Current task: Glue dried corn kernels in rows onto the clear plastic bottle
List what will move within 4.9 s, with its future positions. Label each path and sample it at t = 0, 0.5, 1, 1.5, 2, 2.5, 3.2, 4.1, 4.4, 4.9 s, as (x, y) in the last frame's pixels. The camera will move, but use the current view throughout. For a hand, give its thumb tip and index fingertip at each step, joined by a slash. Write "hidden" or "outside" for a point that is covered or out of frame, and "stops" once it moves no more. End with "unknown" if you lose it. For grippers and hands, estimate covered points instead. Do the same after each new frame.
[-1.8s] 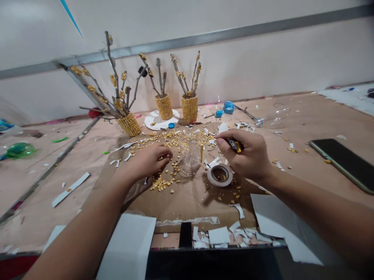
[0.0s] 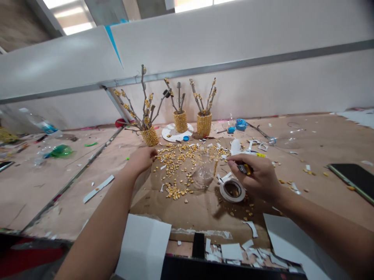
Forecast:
yellow and black utility knife: (243, 167) (242, 170) (247, 193) (232, 212) (225, 193) (221, 196) (236, 179) (261, 172) (250, 175) (242, 212)
dried corn kernel: hidden hidden (185, 157) (215, 185) (213, 185) (216, 190) (215, 211) hidden hidden hidden
left hand: (154, 159)/(157, 157) (160, 159)/(160, 161) (184, 156)/(182, 154) (221, 186)/(212, 184) (218, 186)/(212, 189) (220, 192)/(214, 196) (216, 208)/(212, 210) (209, 175)/(197, 146) (207, 169)/(196, 140) (218, 190)/(198, 163)
right hand: (231, 163)/(227, 165) (229, 166)/(225, 167) (227, 180)/(224, 179) (220, 192)/(217, 192) (221, 211)/(221, 192) (220, 211)/(220, 196) (237, 198)/(233, 189) (237, 164)/(234, 164) (229, 167)/(226, 168) (226, 186)/(224, 185)

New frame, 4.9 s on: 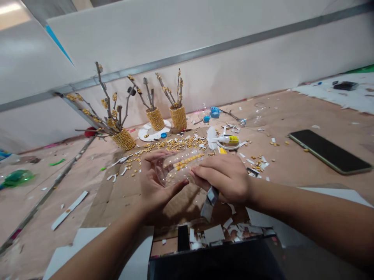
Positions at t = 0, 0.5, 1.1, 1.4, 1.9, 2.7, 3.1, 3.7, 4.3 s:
yellow and black utility knife: (210, 199) (209, 206) (211, 207) (224, 196) (217, 140) (213, 147) (213, 145) (216, 139) (216, 139)
left hand: (190, 182)/(165, 159) (191, 184)/(166, 163) (192, 186)/(169, 163) (186, 178)/(167, 151) (177, 163)/(166, 138) (154, 153)/(148, 146) (160, 175)/(160, 177) (162, 185)/(164, 186) (163, 186)/(168, 187)
right hand: (194, 176)/(193, 176) (195, 181)/(191, 176) (199, 182)/(192, 176) (204, 170)/(198, 171) (215, 145)/(214, 148) (214, 154)/(213, 155) (211, 151)/(212, 153) (208, 143)/(215, 148) (206, 141)/(215, 148)

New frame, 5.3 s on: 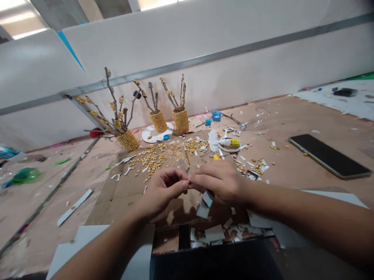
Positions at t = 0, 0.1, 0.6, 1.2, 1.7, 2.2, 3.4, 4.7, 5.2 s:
clear plastic bottle: (182, 162) (182, 162) (182, 162) (182, 162) (182, 162) (177, 162) (178, 163) (176, 171) (176, 172)
yellow and black utility knife: (206, 202) (203, 186) (194, 191) (210, 160) (216, 207) (216, 155) (216, 168) (204, 210) (213, 197)
dried corn kernel: (189, 181) (188, 182) (187, 186) (184, 187) (187, 188) hidden hidden hidden hidden
left hand: (192, 183)/(189, 185) (190, 183)/(188, 184) (189, 189)/(188, 189) (187, 191)/(185, 192) (196, 193)/(188, 194) (185, 166)/(167, 141) (183, 168)/(168, 150) (187, 175)/(168, 154) (190, 178)/(168, 155)
right hand: (192, 188)/(193, 182) (190, 193)/(197, 180) (189, 206)/(196, 188) (203, 174)/(208, 171) (195, 197)/(186, 195) (199, 156)/(197, 157) (199, 167)/(194, 165) (198, 189)/(191, 178) (197, 183)/(193, 176)

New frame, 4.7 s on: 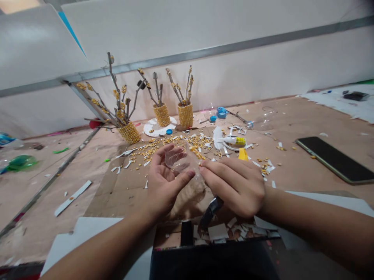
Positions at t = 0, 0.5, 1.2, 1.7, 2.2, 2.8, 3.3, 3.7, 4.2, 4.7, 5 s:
clear plastic bottle: (184, 166) (184, 167) (185, 166) (184, 162) (184, 159) (187, 156) stops
yellow and black utility knife: (213, 208) (223, 195) (227, 181) (237, 144) (219, 138) (211, 141) (212, 141) (231, 129) (220, 166) stops
left hand: (194, 171)/(173, 147) (197, 174)/(174, 148) (193, 171)/(175, 146) (182, 160)/(170, 138) (188, 163)/(173, 135) (172, 155)/(160, 134) (170, 155)/(163, 138) (180, 168)/(181, 164) (197, 177)/(198, 180) (201, 175)/(199, 176) (198, 173)/(198, 174)
right hand: (207, 186)/(199, 174) (205, 179)/(202, 172) (210, 165)/(206, 157) (218, 142)/(218, 141) (217, 141)/(215, 142) (214, 144)/(211, 142) (212, 143)/(211, 144) (215, 133)/(217, 137) (203, 179)/(207, 180) (199, 174)/(200, 176) (195, 174)/(199, 175)

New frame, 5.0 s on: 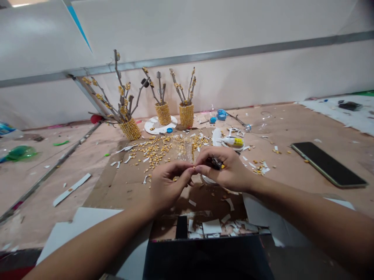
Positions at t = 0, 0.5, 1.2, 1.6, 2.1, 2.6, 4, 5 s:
yellow and black utility knife: (216, 163) (200, 171) (198, 175) (198, 177) (198, 178) (195, 180) (212, 177) (210, 154)
dried corn kernel: (194, 167) (189, 168) (192, 171) (192, 173) (192, 174) (189, 177) (194, 172) hidden
left hand: (196, 169)/(195, 170) (196, 169)/(188, 171) (196, 171)/(193, 171) (197, 174)/(192, 175) (197, 175)/(192, 177) (195, 181)/(191, 180) (201, 174)/(191, 177) (188, 158)/(178, 138)
right hand: (193, 169)/(197, 170) (196, 186)/(200, 173) (191, 186)/(197, 177) (193, 189)/(197, 180) (196, 189)/(197, 184) (192, 190)/(193, 182) (202, 173)/(195, 174) (201, 156)/(203, 160)

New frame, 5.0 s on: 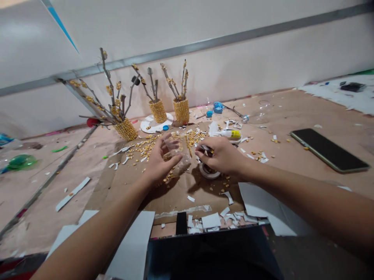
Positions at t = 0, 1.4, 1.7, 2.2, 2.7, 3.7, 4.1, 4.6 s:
yellow and black utility knife: (206, 149) (207, 152) (208, 154) (208, 153) (211, 153) (216, 142) (218, 141) (217, 145)
left hand: (184, 154)/(173, 135) (189, 162)/(176, 139) (188, 162)/(176, 139) (189, 163)/(175, 139) (189, 163)/(175, 139) (189, 160)/(179, 135) (169, 162)/(168, 163) (164, 175)/(172, 179)
right hand: (197, 152)/(200, 156) (197, 154)/(198, 156) (199, 156)/(196, 156) (198, 157)/(198, 157) (199, 156)/(199, 157) (202, 142)/(206, 148) (204, 141)/(206, 146) (201, 144)/(204, 150)

